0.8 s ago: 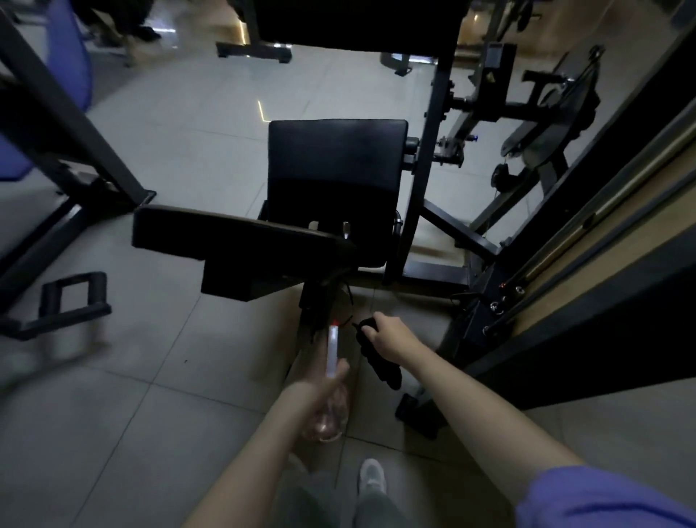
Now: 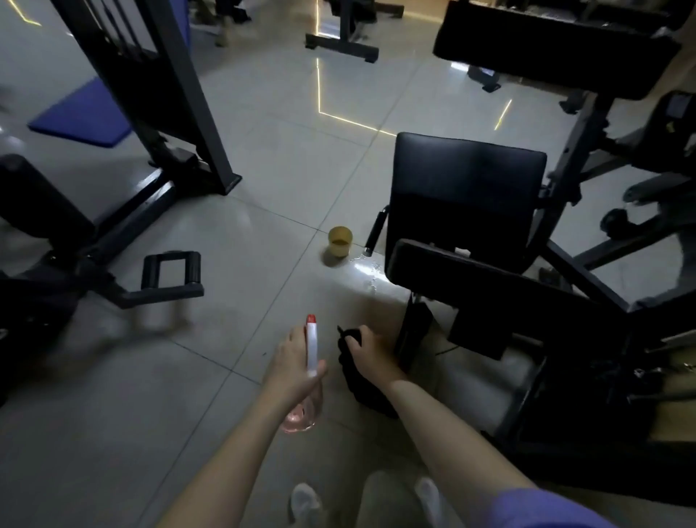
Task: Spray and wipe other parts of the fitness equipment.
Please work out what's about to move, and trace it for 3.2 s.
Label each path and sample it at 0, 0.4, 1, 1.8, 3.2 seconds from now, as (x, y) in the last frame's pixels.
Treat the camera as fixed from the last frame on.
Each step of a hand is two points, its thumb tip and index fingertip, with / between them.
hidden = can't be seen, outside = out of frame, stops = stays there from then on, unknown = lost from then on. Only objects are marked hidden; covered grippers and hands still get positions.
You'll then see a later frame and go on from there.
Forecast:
pink spray bottle with white and red nozzle: (304, 383) (277, 311) (251, 223) (293, 205) (314, 232)
black cleaning cloth: (357, 370) (310, 295) (295, 214) (328, 213) (334, 228)
left hand: (322, 364)/(308, 331) (291, 293)/(276, 264) (269, 213)/(262, 194) (298, 202)/(294, 198) (317, 232)/(315, 224)
right hand: (348, 337)/(353, 346) (311, 268)/(315, 275) (301, 192)/(305, 201) (332, 201)/(332, 206) (343, 224)/(345, 226)

